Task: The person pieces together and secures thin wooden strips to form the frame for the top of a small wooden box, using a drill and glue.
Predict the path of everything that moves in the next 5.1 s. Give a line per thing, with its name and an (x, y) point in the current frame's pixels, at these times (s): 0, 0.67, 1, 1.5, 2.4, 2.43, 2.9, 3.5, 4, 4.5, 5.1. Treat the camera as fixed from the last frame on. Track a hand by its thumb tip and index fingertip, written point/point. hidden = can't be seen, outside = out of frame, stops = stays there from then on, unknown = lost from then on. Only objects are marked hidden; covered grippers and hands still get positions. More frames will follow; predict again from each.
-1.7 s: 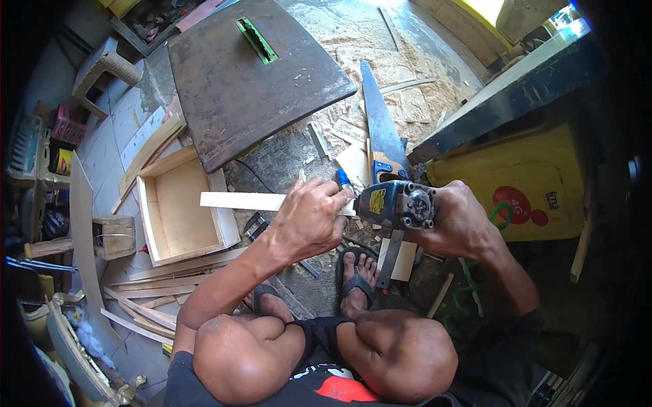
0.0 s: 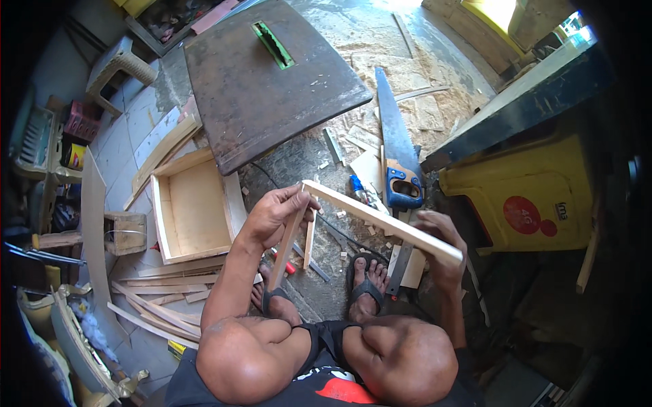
joined wooden strip frame: (341, 203) (295, 215) (288, 217) (278, 245) (271, 258) (270, 259) (270, 269) (274, 274) (276, 272) (293, 262) (284, 256)
thin wooden strip: (310, 240) (310, 240) (327, 208) (353, 204) (352, 180) (352, 182) (346, 227) (341, 227) (341, 227) (341, 227) (346, 230)
blue and white glue pouch: (367, 198) (367, 198) (367, 198) (367, 198) (367, 198) (367, 198) (367, 198) (346, 196) (284, 211) (358, 185) (340, 221)
left hand: (303, 195)/(314, 197) (300, 209)/(295, 191) (287, 187)/(285, 174) (299, 194)/(294, 172) (303, 212)/(296, 183) (303, 213)/(297, 183) (314, 211)/(309, 182) (323, 219)/(323, 190) (329, 225)/(329, 196) (326, 234)/(327, 190) (322, 214)/(321, 174)
right hand: (412, 245)/(423, 214) (328, 190)/(328, 182) (340, 209)/(344, 196) (373, 184)/(370, 163) (369, 195)/(362, 171) (368, 196)/(361, 173) (359, 222)/(363, 206) (353, 198)/(356, 181) (340, 213)/(350, 201) (367, 197)/(376, 178) (361, 239)/(354, 219)

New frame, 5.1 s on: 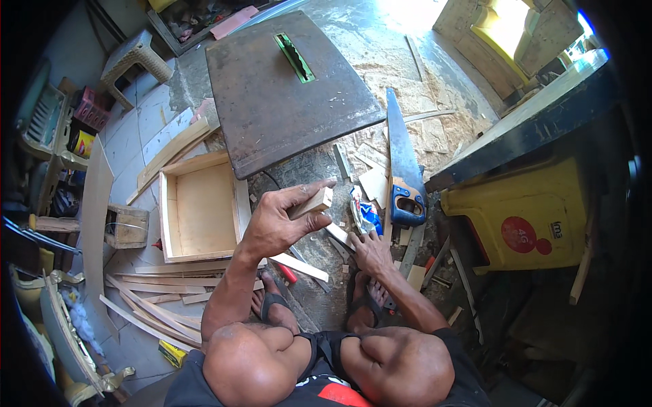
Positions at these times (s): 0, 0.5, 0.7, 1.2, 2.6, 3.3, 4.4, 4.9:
joined wooden strip frame: (290, 263) (292, 262) (281, 267) (280, 268) (306, 239) (304, 239) (306, 242) (306, 246)
thin wooden strip: (348, 241) (363, 221) (348, 225) (346, 228) (217, 218) (219, 221) (253, 231) (228, 237)
left hand: (331, 223)/(331, 185) (340, 232)/(341, 192) (336, 234)/(336, 195) (338, 230)/(333, 200) (302, 212)/(313, 191) (304, 219)/(315, 193) (311, 225)/(321, 199) (316, 220)/(326, 195)
right hand: (358, 252)/(352, 233) (381, 242)/(380, 216) (378, 242)/(372, 218) (369, 245)/(362, 224) (342, 237)/(322, 213) (341, 244)/(326, 214) (440, 284)/(439, 264) (460, 238)/(453, 212)

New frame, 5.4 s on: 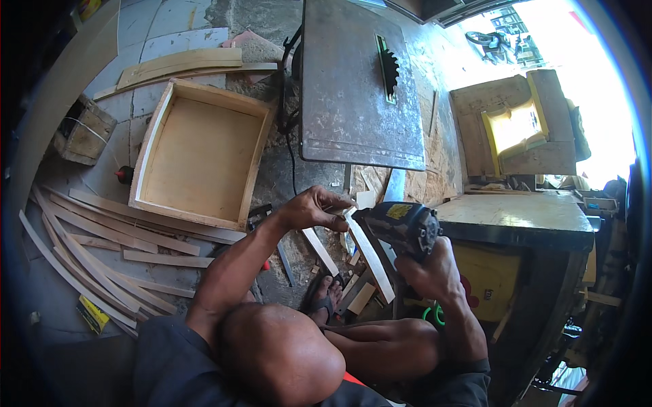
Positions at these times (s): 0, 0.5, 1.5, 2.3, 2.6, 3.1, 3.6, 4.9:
joined wooden strip frame: (318, 247) (316, 248) (327, 245) (328, 246) (327, 263) (358, 237) (306, 236) (216, 264)
thin wooden strip: (371, 254) (369, 257) (382, 239) (374, 227) (377, 211) (375, 211) (320, 171) (220, 162)
thin wooden strip: hidden hidden hidden (362, 245) (362, 245) (362, 245) (361, 243) (394, 210)
left hand: (344, 231)/(356, 210) (343, 233)/(356, 211) (350, 220)/(360, 194) (341, 212)/(349, 193) (341, 219)/(364, 216) (333, 219)/(363, 196) (294, 206)/(305, 167) (210, 185)/(209, 166)
right hand: (401, 256)/(400, 245) (395, 255)/(394, 245) (396, 338)/(390, 321) (384, 262)/(392, 234) (384, 258)/(395, 231) (423, 238)/(437, 224) (343, 252)/(352, 251) (345, 237)/(356, 230)

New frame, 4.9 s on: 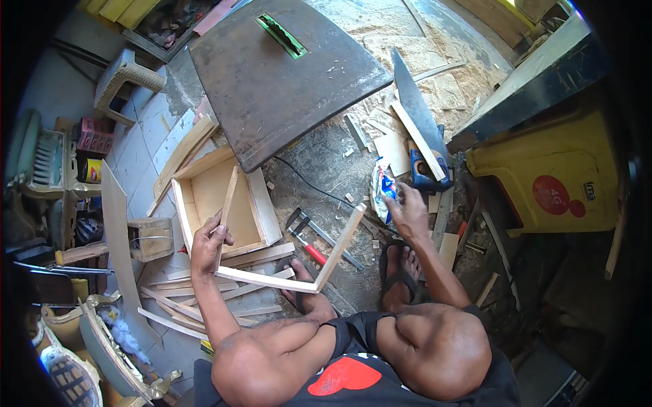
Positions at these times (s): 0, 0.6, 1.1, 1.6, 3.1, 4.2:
joined wooden strip frame: (265, 280) (279, 270) (290, 268) (290, 277) (287, 245) (289, 244)
thin wooden strip: (227, 206) (254, 216) (268, 212) (265, 224) (272, 201) (281, 207)
blue and white glue pouch: (384, 190) (396, 168) (308, 196) (299, 208) (393, 194) (418, 214)
left hand: (225, 226)/(226, 212) (247, 241)/(247, 220) (259, 238)/(262, 216) (256, 245)/(263, 222) (259, 233)/(250, 207) (264, 239)/(258, 211)
right hand: (387, 198)/(401, 183) (383, 168)/(381, 159) (303, 198)/(301, 192) (298, 210)/(288, 204) (387, 187)/(389, 184) (400, 194)/(409, 200)

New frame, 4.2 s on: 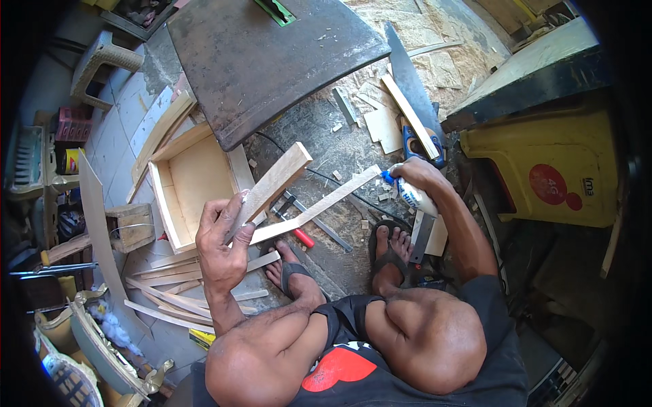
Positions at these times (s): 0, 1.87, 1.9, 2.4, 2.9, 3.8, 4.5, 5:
joined wooden strip frame: (277, 229) (333, 186) (333, 186) (334, 183) (346, 181) (353, 175) (338, 178) (358, 165)
thin wooden strip: (268, 188) (318, 157) (318, 157) (322, 156) (332, 157) (285, 177) (248, 212) (350, 175)
thin wooden strip: (410, 116) (393, 153) (393, 153) (390, 150) (375, 159) (384, 157) (360, 144) (377, 105)
blue and white glue pouch: (411, 192) (405, 210) stops
left hand: (250, 224)/(242, 193) (292, 183)/(303, 148) (292, 183)/(303, 148) (294, 183)/(306, 146) (305, 182)/(314, 149) (390, 146)/(361, 133) (367, 141)/(323, 130) (273, 135)/(286, 113)
right hand: (394, 172)/(403, 178) (375, 171)/(375, 162) (374, 171)/(375, 162) (373, 172)/(373, 162) (368, 174)/(367, 157) (366, 170)/(369, 150) (371, 165)/(365, 156) (458, 127)/(472, 101)

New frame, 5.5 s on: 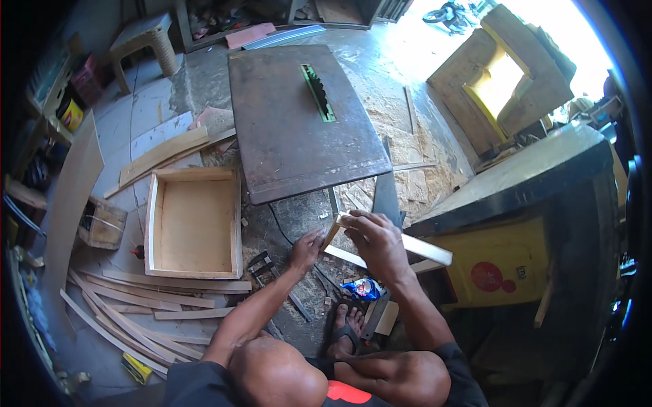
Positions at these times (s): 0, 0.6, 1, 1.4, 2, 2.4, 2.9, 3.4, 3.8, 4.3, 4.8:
dark blue nail gun: hidden hidden hidden hidden hidden (373, 370) (390, 337) (421, 248) (402, 233) (405, 237) (479, 316)
joined wooden strip frame: (348, 257) (349, 264) (357, 267) (358, 268) (352, 253) (373, 268) (386, 270) (385, 279) (383, 279) (387, 281) (385, 275)
thin wooden strip: (413, 245) (419, 260) (424, 267) (428, 271) (391, 254) (382, 263) (402, 262) (387, 252) (393, 261) (393, 261) (407, 260)
left hand: (323, 232)/(324, 226) (352, 227)/(359, 217) (359, 235)/(366, 224) (359, 238)/(366, 223) (340, 233)/(349, 220) (330, 238)/(340, 220) (354, 247)/(360, 228) (364, 249)/(370, 232) (369, 253)/(375, 231) (371, 254)/(376, 234) (377, 255)/(383, 231)
right hand: (354, 229)/(351, 218) (357, 231)/(357, 220) (364, 238)/(363, 225) (365, 242)/(368, 226) (372, 259)/(396, 226) (384, 377)/(393, 374) (420, 355)/(423, 345) (424, 265)/(417, 246) (405, 252)/(398, 238) (398, 253)/(401, 245) (461, 331)/(465, 322)

